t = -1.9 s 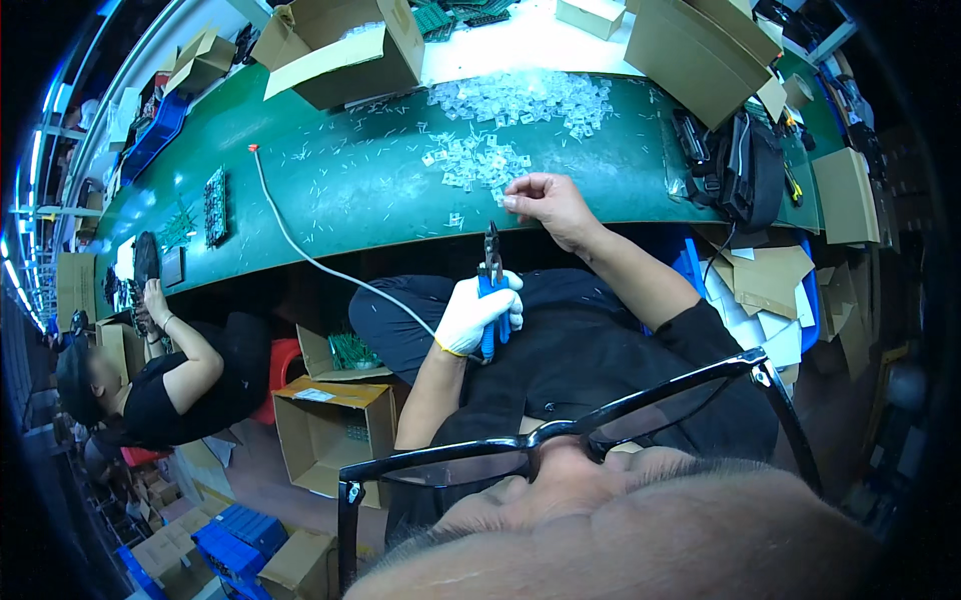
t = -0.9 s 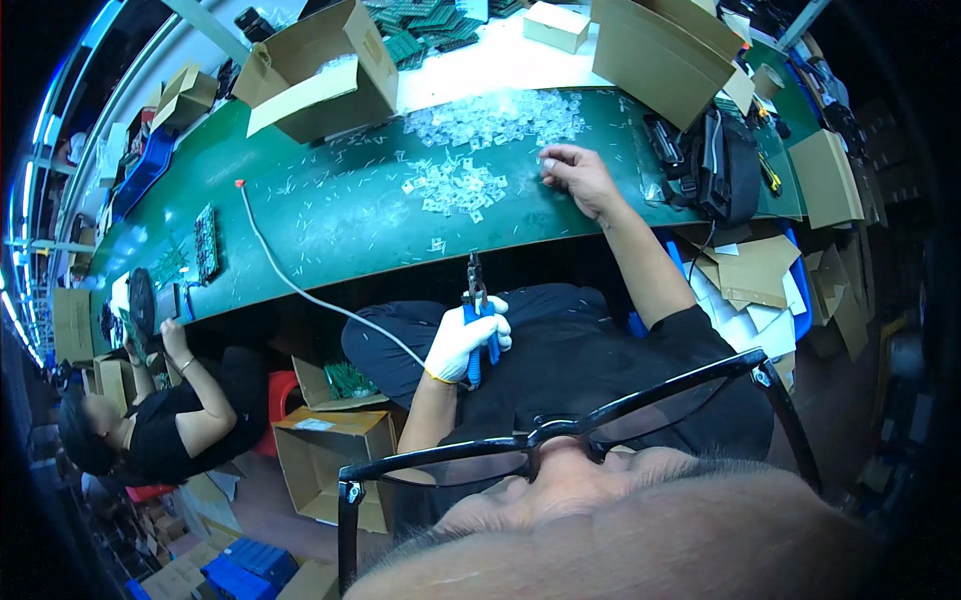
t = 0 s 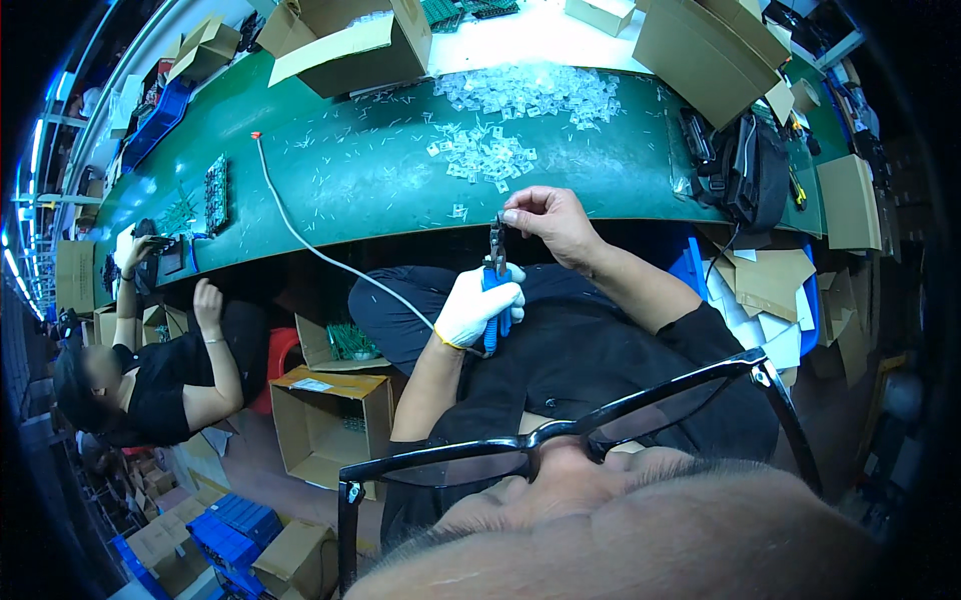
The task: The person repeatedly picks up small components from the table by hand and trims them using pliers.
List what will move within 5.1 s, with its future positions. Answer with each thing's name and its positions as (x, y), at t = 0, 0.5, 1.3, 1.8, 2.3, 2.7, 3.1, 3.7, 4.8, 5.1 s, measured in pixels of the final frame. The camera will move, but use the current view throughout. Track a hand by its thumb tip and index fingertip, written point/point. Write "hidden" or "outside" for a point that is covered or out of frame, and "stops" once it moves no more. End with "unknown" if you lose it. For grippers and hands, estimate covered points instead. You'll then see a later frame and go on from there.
small clear plastic component: (500, 217) (503, 189) hidden hidden hidden hidden hidden hidden hidden hidden
small clear plastic component: hidden hidden (590, 110) (534, 184) (505, 215) (503, 213) (504, 169) hidden hidden hidden
small clear plastic component: hidden hidden hidden hidden hidden hidden hidden (573, 108) (508, 214) (507, 219)
right hand: (505, 217)/(504, 212) (508, 192)/(507, 186) (591, 120)/(590, 106) (540, 182)/(536, 176) (506, 211)/(505, 209) (506, 208)/(507, 207) (505, 176)/(506, 159) (575, 117)/(575, 110) (512, 208)/(509, 208) (511, 210)/(509, 211)

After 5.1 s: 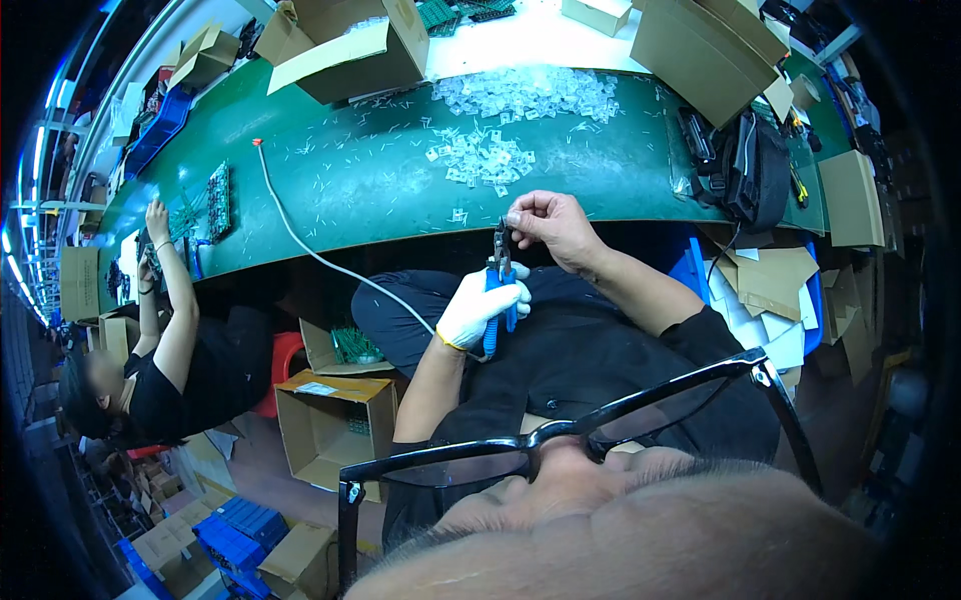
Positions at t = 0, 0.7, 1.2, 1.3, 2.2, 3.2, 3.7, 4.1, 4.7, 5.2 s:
small clear plastic component: (506, 222) (507, 167) hidden hidden hidden hidden hidden hidden hidden hidden
small clear plastic component: hidden hidden (593, 112) (593, 112) (527, 181) (512, 218) (509, 155) hidden hidden hidden
small clear plastic component: hidden hidden hidden hidden hidden hidden hidden hidden (562, 129) (508, 208)
right hand: (510, 214)/(508, 214) (511, 173)/(510, 162) (592, 118)/(593, 104) (596, 118)/(597, 106) (536, 176)/(517, 179) (514, 212)/(512, 217) (513, 160)/(514, 155) (542, 133)/(536, 118) (565, 130)/(558, 122) (512, 204)/(513, 197)

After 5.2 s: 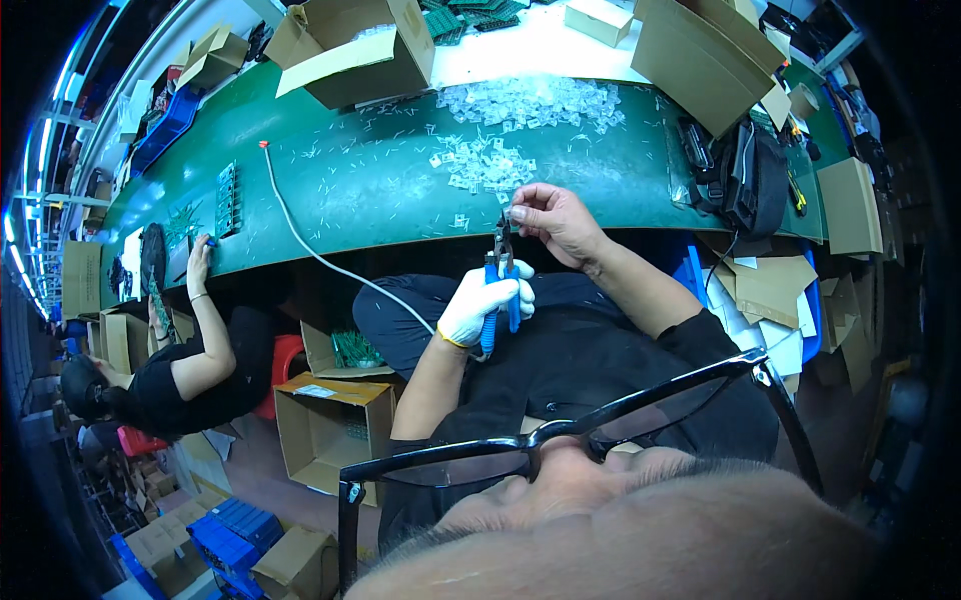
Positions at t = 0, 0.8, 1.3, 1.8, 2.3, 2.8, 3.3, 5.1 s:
blue-handled cutting pliers: (502, 265) (495, 281) (491, 282) (495, 283) (499, 281) (502, 275) (499, 277) (491, 282)
small clear plastic component: (509, 214) (499, 187) hidden hidden hidden hidden hidden hidden
small clear plastic component: hidden hidden hidden (599, 122) (595, 131) (541, 190) (506, 225) hidden
left hand: (512, 282)/(527, 272) (513, 296)/(520, 291) (507, 299)/(518, 291) (509, 299)/(519, 292) (512, 298)/(522, 291) (511, 293)/(524, 283) (508, 295)/(523, 283) (505, 299)/(518, 291)
right hand: (513, 211)/(514, 204) (499, 190)/(501, 182) (576, 133)/(579, 119) (600, 129)/(601, 118) (607, 145)/(596, 128) (542, 192)/(538, 182) (513, 226)/(510, 220) (597, 130)/(593, 123)

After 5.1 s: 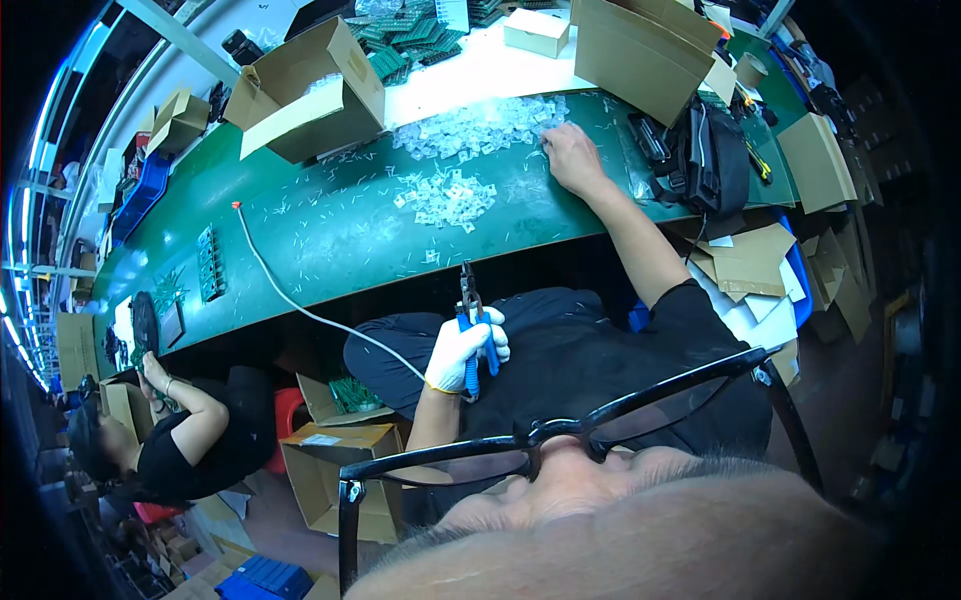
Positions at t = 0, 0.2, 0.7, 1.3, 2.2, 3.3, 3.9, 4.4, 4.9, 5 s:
small clear plastic component: (544, 138) (542, 144) (484, 236) (476, 251) (469, 199) hidden hidden hidden hidden hidden
small clear plastic component: hidden hidden hidden hidden hidden (513, 181) (481, 233) (473, 248) stops
left hand: (486, 325)/(498, 315) (488, 325)/(498, 314) (490, 309)/(502, 295) (490, 314)/(501, 301) (497, 324)/(505, 316) (493, 319)/(503, 309) (494, 319)/(504, 305) (488, 314)/(502, 301) (493, 315)/(499, 312) (491, 311)/(496, 310)
right hand: (550, 144)/(545, 137) (546, 148)/(544, 142) (491, 238)/(483, 217) (484, 253)/(478, 229) (475, 207)/(469, 189) (514, 178)/(509, 172) (488, 232)/(485, 224) (482, 250)/(481, 237) stops

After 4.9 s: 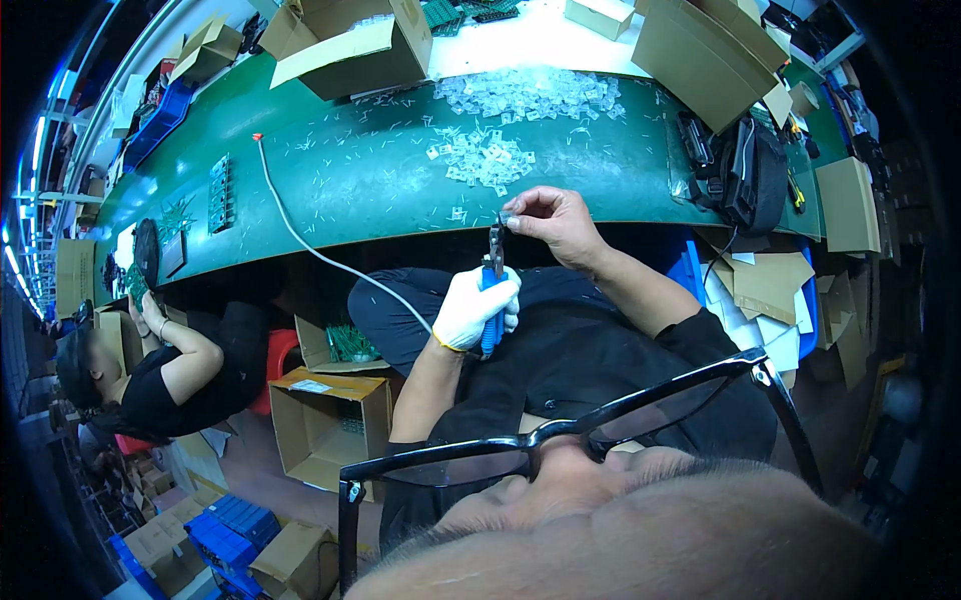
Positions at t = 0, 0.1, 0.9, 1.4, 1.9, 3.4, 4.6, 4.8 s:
small clear plastic component: hidden hidden hidden (584, 112) (500, 214) hidden hidden hidden
small clear plastic component: hidden hidden hidden hidden hidden (603, 106) (502, 221) (499, 219)
right hand: (512, 224)/(513, 212) (512, 223)/(512, 210) (552, 127)/(550, 115) (587, 118)/(582, 106) (507, 212)/(499, 203) (606, 112)/(608, 102) (511, 223)/(506, 201) (508, 220)/(504, 193)

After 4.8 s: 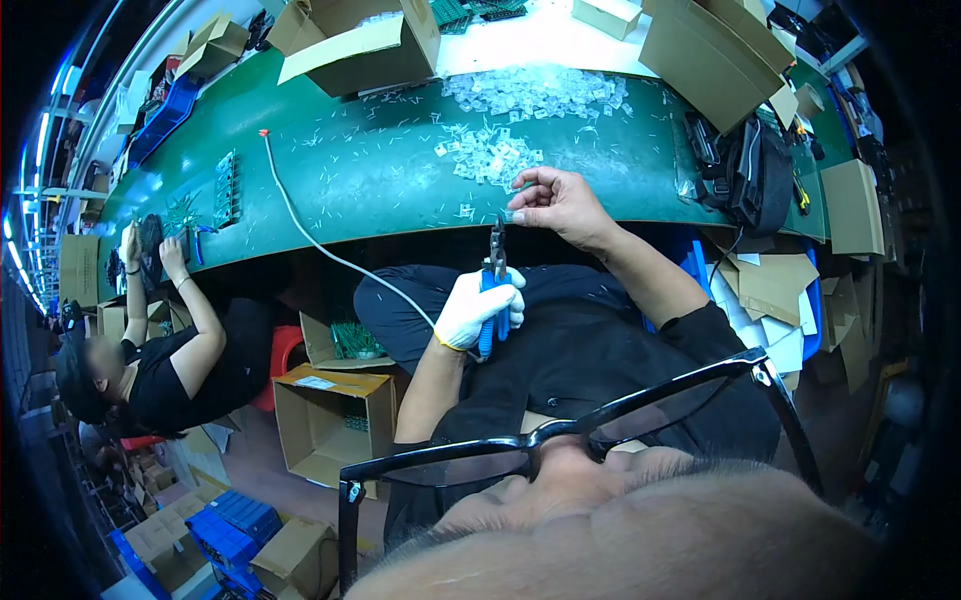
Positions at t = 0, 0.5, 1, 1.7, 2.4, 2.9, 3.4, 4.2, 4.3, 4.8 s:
small clear plastic component: (508, 216) (509, 222) (502, 177) hidden hidden hidden hidden hidden hidden hidden
small clear plastic component: hidden hidden hidden (623, 99) (527, 183) (506, 208) (507, 212) hidden hidden hidden
right hand: (516, 217)/(512, 190) (516, 224)/(510, 189) (509, 182)/(504, 165) (625, 105)/(627, 91) (534, 182)/(530, 179) (513, 205)/(508, 201) (512, 208)/(508, 207) (581, 116)/(585, 106) (600, 108)/(605, 100) (601, 122)/(598, 114)

